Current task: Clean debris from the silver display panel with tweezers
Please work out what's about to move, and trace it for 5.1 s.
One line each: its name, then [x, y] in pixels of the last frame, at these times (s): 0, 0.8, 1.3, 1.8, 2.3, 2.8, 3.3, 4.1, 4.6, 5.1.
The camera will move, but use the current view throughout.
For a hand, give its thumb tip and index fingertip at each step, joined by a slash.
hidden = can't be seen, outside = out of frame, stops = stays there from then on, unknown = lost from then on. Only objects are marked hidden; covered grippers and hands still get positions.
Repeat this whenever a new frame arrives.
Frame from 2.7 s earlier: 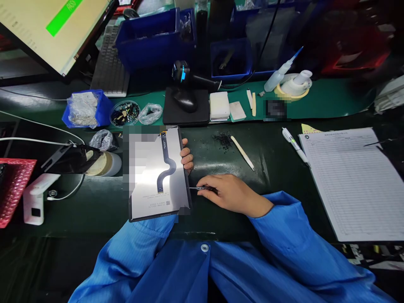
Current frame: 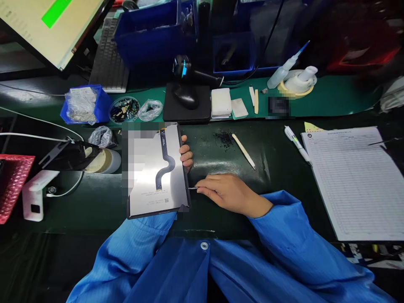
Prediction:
silver display panel: [157, 171] [156, 171] [157, 171] [157, 171] [157, 171] [157, 171] [157, 170] [156, 178] [155, 180] [156, 176]
right hand: [198, 189]/[195, 190] [198, 190]/[193, 189] [198, 192]/[194, 189] [198, 194]/[195, 190] [198, 192]/[197, 192] [198, 191]/[197, 193] [199, 191]/[198, 194] [197, 192]/[192, 194] [197, 195]/[192, 199] [196, 194]/[193, 197]

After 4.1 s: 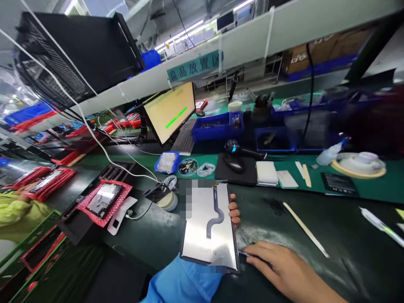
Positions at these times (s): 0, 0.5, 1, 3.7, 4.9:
metal tweezers: [250, 256] [249, 256] [249, 257] [256, 264] [255, 261]

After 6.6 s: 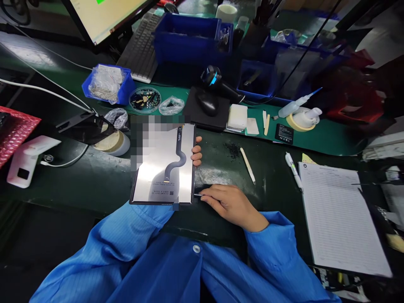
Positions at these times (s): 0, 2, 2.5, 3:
silver display panel: [165, 163] hidden [157, 183] [157, 184]
metal tweezers: [205, 196] [215, 173] stops
pointed wooden stick: [248, 165] [248, 165] [249, 160] [240, 169]
right hand: [202, 197]/[198, 197] [239, 173]/[232, 167] [245, 164]/[244, 164] [228, 171]/[226, 169]

